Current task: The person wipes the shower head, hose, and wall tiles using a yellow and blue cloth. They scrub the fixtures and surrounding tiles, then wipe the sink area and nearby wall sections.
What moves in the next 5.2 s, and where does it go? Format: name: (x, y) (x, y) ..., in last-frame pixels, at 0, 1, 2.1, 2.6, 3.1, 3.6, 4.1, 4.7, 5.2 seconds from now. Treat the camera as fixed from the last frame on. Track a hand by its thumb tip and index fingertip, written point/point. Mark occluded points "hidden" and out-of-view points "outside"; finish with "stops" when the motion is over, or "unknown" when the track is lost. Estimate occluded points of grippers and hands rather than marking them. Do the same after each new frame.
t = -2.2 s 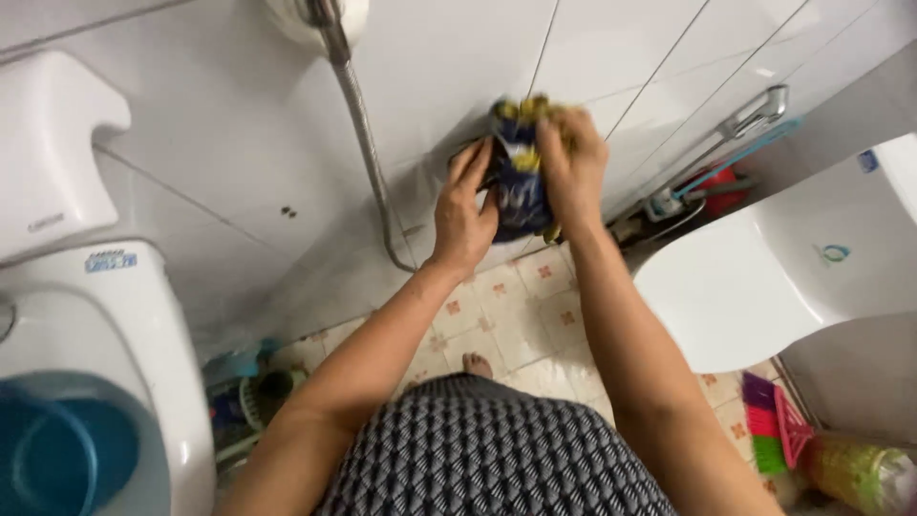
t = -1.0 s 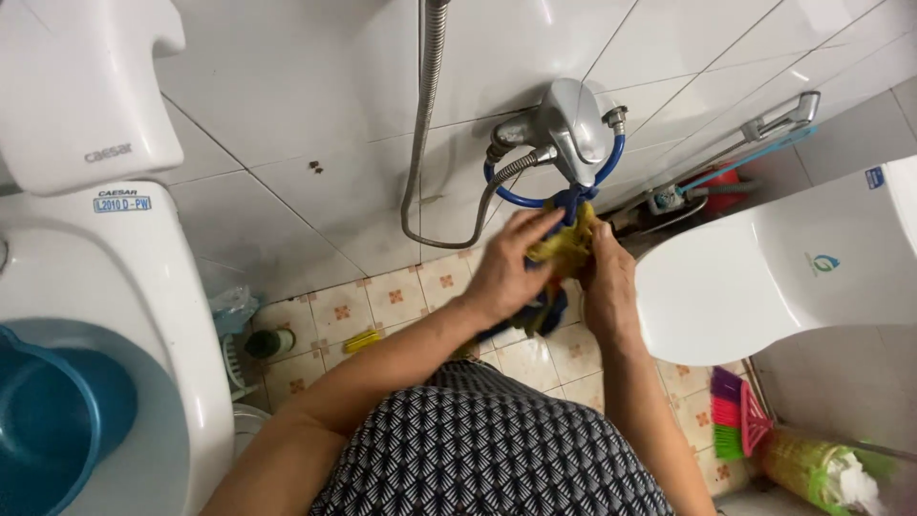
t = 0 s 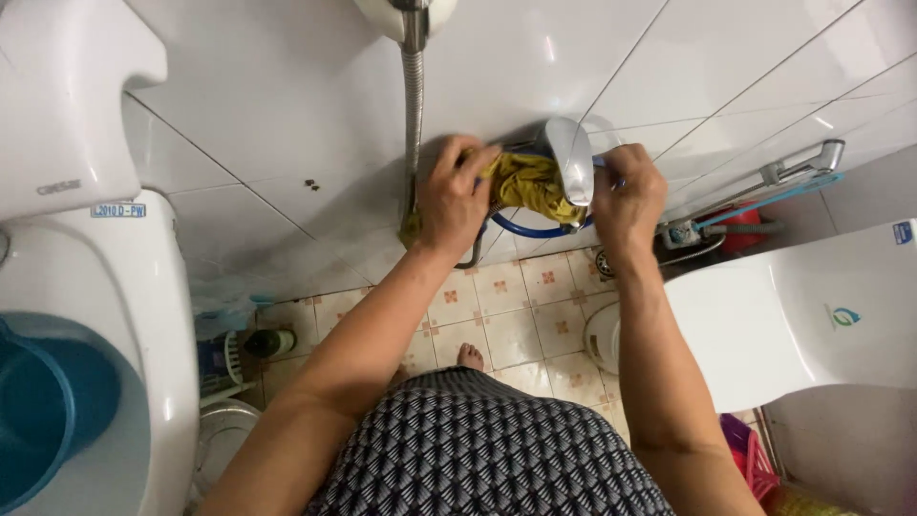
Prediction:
yellow and blue cloth: (524, 183) (476, 229) (491, 161) (502, 164) (502, 170) (502, 177) (494, 181) (476, 220) (547, 301)
left hand: (490, 172)/(501, 149) (450, 206)/(459, 178) (509, 175)/(516, 140) (502, 174)/(514, 152) (507, 172)/(515, 149) (506, 170)/(515, 156) (504, 171)/(515, 153) (486, 211)/(478, 191) (520, 291)/(517, 256)
right hand: (609, 161)/(607, 160) (552, 232)/(552, 235) (572, 195)/(581, 170) (567, 198)/(576, 174) (565, 198)/(578, 173) (564, 202)/(577, 176) (571, 202)/(580, 178) (587, 228)/(583, 216) (569, 260)/(559, 259)

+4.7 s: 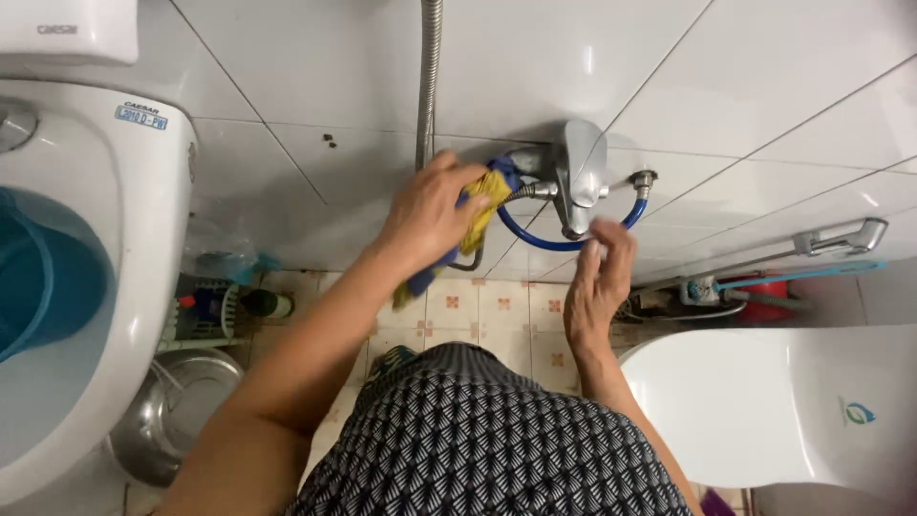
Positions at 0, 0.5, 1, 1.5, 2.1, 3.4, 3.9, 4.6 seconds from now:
yellow and blue cloth: (476, 208) (533, 310) (602, 157) (601, 192) (623, 162) (686, 54) (741, 50) (773, 115)
left hand: (487, 200)/(484, 181) (505, 289)/(510, 255) (536, 198)/(524, 147) (554, 219)/(538, 126) (560, 219)/(533, 134) (557, 234)/(529, 161) stops
right hand: (585, 241)/(585, 230) (564, 272)/(556, 272) (595, 177)/(599, 151) (605, 160)/(624, 147) (652, 116)/(661, 101) (724, 1)/outside (786, 11)/outside (871, 15)/(904, 13)

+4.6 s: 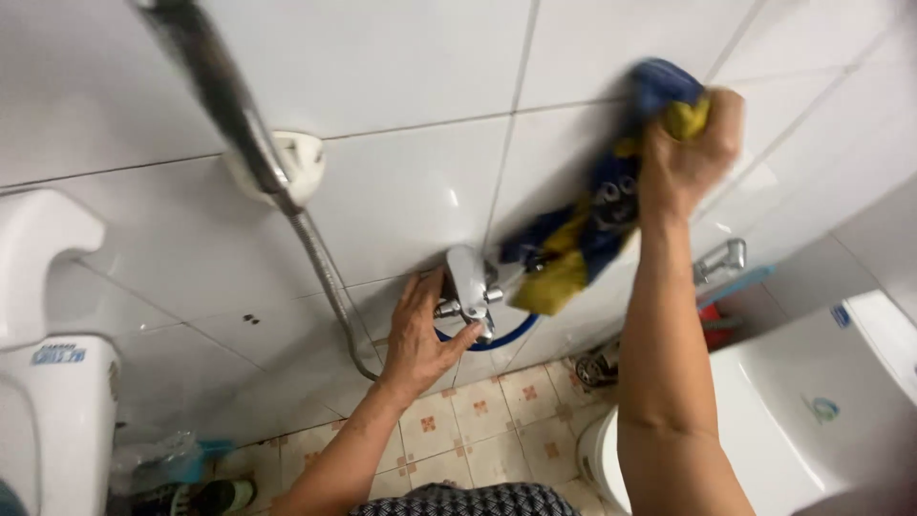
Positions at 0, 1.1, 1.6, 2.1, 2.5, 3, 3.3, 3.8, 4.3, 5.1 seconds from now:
yellow and blue cloth: (613, 193) (537, 159) (586, 89) (504, 199) (405, 174) (405, 188) (427, 209) (490, 242) (535, 287) (622, 232)
left hand: (481, 327)/(437, 272) (477, 337)/(443, 276) (469, 337)/(438, 278) (468, 337)/(438, 272) (471, 334)/(440, 269) (460, 333)/(440, 280) (443, 330)/(432, 286) (410, 310)/(404, 267) (467, 301)/(488, 258) (471, 247)/(469, 239)
right hand: (646, 114)/(665, 111) (571, 38)/(590, 41) outside (521, 142)/(545, 134) (417, 146)/(422, 131) (421, 170)/(429, 150) (447, 147)/(466, 130) (498, 223)/(515, 201) (589, 234)/(592, 224) (670, 154)/(691, 143)

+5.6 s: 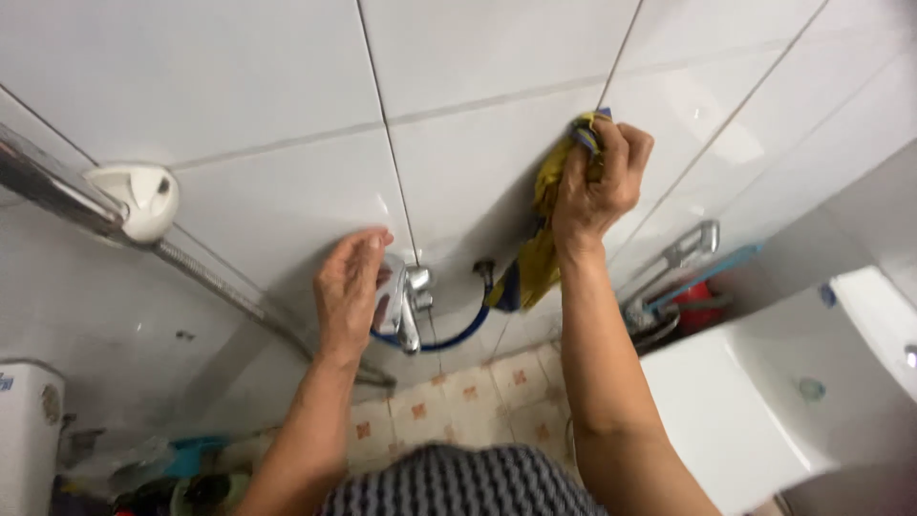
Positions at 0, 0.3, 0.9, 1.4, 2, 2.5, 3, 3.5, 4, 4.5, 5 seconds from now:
yellow and blue cloth: (550, 208) (540, 221) (580, 129) (599, 68) (494, 196) (421, 205) (384, 234) (376, 210) (369, 65) (378, 149) (426, 215)
left hand: (376, 239)/(384, 233) (372, 233)/(385, 229) (376, 234)/(386, 229) (372, 225)/(386, 224) (380, 224)/(390, 221) (375, 228)/(387, 220) (315, 231)/(320, 211) (294, 230)/(311, 216) (300, 235)/(315, 220) (294, 223)/(314, 213) (298, 228)/(312, 213)
right hand: (583, 142)/(594, 123) (562, 174)/(571, 160) (626, 17)/(643, 2) outside (495, 115)/(503, 88) (437, 114)/(437, 94) (361, 142)/(355, 121) (376, 103)/(369, 85) outside outside (437, 125)/(430, 113)

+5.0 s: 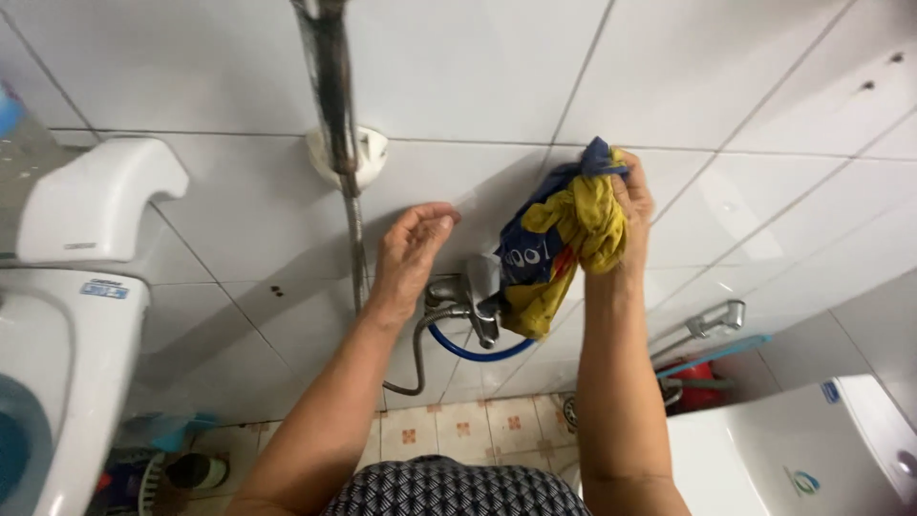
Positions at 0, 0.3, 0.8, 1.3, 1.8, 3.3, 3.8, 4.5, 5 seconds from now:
yellow and blue cloth: (565, 236) (539, 241) (361, 302) (311, 319) (213, 139) (247, 193) (187, 266) (239, 291) (334, 300)
left hand: (451, 221)/(454, 211) (506, 249)/(488, 194) (343, 262)/(346, 212) (241, 314)/(268, 272) (268, 175)/(198, 145) (284, 217)/(264, 200) (197, 258)/(171, 249) (265, 295)/(241, 280) (347, 306)/(331, 295)
right hand: (601, 165)/(598, 155) (568, 180)/(560, 167) (427, 321)/(431, 228) (354, 321)/(347, 294) (429, 249)/(420, 226) (534, 178)/(550, 147) (535, 188)/(545, 163) (508, 205)/(525, 171) (513, 202)/(517, 188)

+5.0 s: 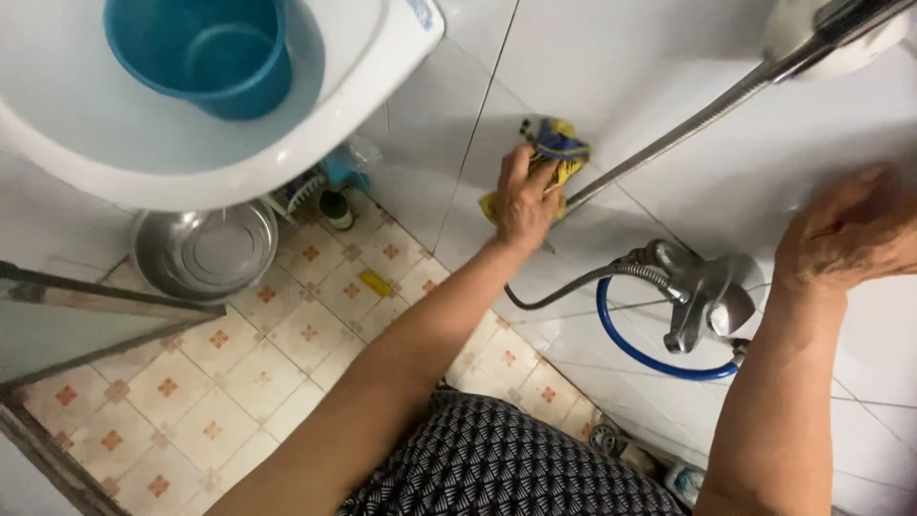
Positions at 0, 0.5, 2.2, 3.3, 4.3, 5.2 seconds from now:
yellow and blue cloth: (549, 161) (556, 168) (650, 215) (681, 209) (789, 268) (716, 267)
left hand: (553, 175)/(551, 153) (558, 188)/(564, 159) (649, 224)/(659, 225) (678, 211)/(691, 214) (733, 257)/(755, 217) (739, 273)/(745, 224)
right hand: (870, 186)/(913, 169) (889, 163)/outside (915, 182)/outside (885, 120)/outside (765, 274)/(817, 264) (702, 280)/(721, 257)

